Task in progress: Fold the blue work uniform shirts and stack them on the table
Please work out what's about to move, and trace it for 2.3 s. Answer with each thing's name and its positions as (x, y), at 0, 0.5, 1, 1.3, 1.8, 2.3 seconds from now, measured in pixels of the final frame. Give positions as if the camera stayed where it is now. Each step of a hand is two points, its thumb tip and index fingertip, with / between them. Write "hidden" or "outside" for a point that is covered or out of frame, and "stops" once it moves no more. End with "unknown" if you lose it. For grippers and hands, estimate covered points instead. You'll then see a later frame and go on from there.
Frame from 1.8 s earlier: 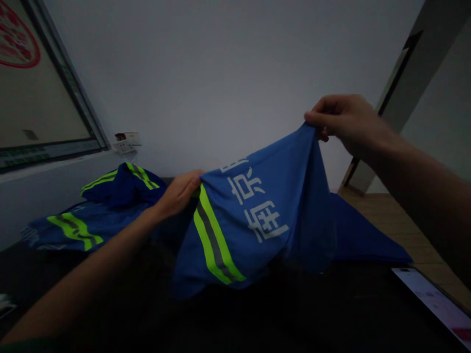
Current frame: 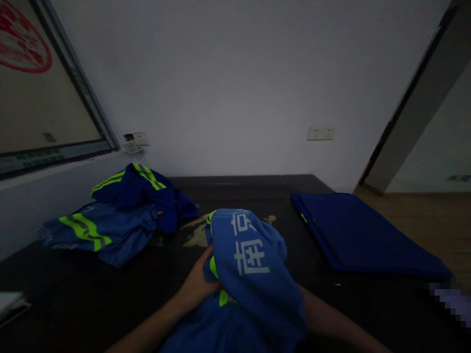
light blue work shirt with Chinese lettering: (243, 279) (165, 240) (121, 217) (114, 214) stops
dark blue work shirt with large white logos: (361, 233) (361, 233) (361, 233) (348, 228) (356, 231) (307, 214)

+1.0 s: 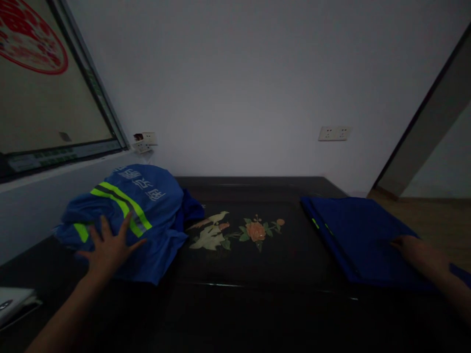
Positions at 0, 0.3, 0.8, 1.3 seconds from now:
dark blue work shirt with large white logos: (364, 237) (369, 238) (382, 244) (337, 226)
left hand: (146, 233)/(129, 215) (165, 233)/(157, 218) (178, 227)/(176, 217) (287, 262)/(266, 214)
right hand: (396, 242)/(394, 251) (398, 226)/(398, 238) (383, 229)/(387, 235) (355, 70)/(399, 104)

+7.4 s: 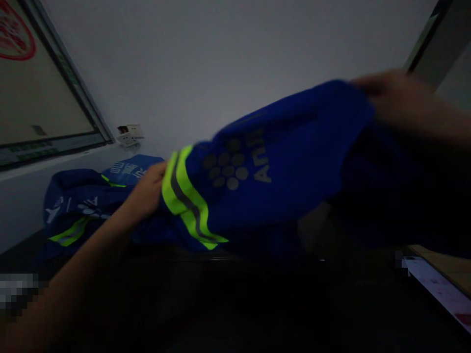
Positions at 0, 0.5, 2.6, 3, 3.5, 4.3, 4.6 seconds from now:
dark blue work shirt with reflective stripes: (261, 176) (244, 243) hidden (120, 201) stops
right hand: (329, 113)/(332, 127) (296, 142)/(304, 153) (257, 267)/(250, 271) (243, 309)/(257, 330) (242, 307)/(255, 319) (239, 310)/(241, 318) (239, 308)/(241, 318)

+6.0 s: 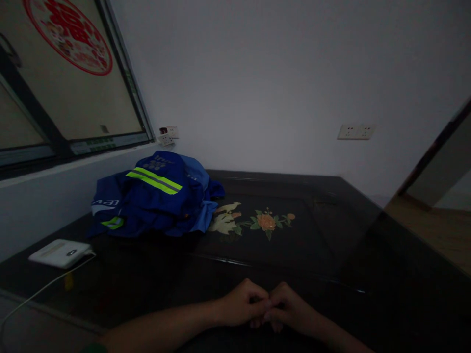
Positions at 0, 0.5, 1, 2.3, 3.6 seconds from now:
left hand: (274, 302)/(263, 321) (275, 304)/(263, 321) (276, 302)/(263, 320) (160, 191)/(167, 188) (226, 216)/(223, 218)

